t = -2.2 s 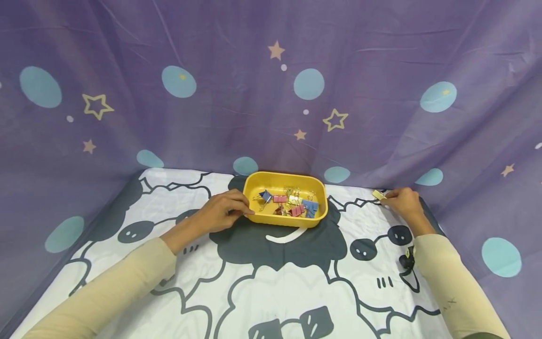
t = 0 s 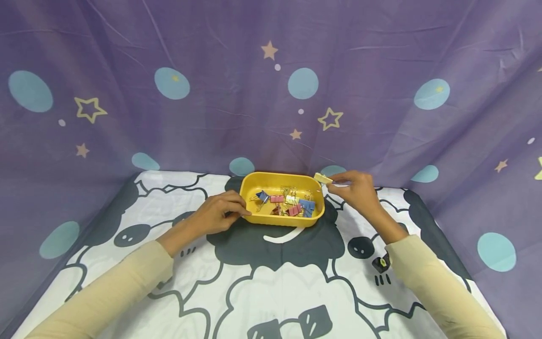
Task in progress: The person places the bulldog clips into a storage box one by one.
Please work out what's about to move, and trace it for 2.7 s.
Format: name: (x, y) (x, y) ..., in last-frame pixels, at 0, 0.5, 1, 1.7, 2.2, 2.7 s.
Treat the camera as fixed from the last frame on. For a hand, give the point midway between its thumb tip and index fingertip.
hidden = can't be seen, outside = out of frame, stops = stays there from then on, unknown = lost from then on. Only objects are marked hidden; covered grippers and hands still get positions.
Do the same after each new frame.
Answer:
pale yellow bulldog clip: (323, 179) (305, 181) (291, 185) (284, 179) (279, 178) (277, 187)
right hand: (323, 183) (306, 185) (293, 188) (284, 181) (279, 181) (278, 182)

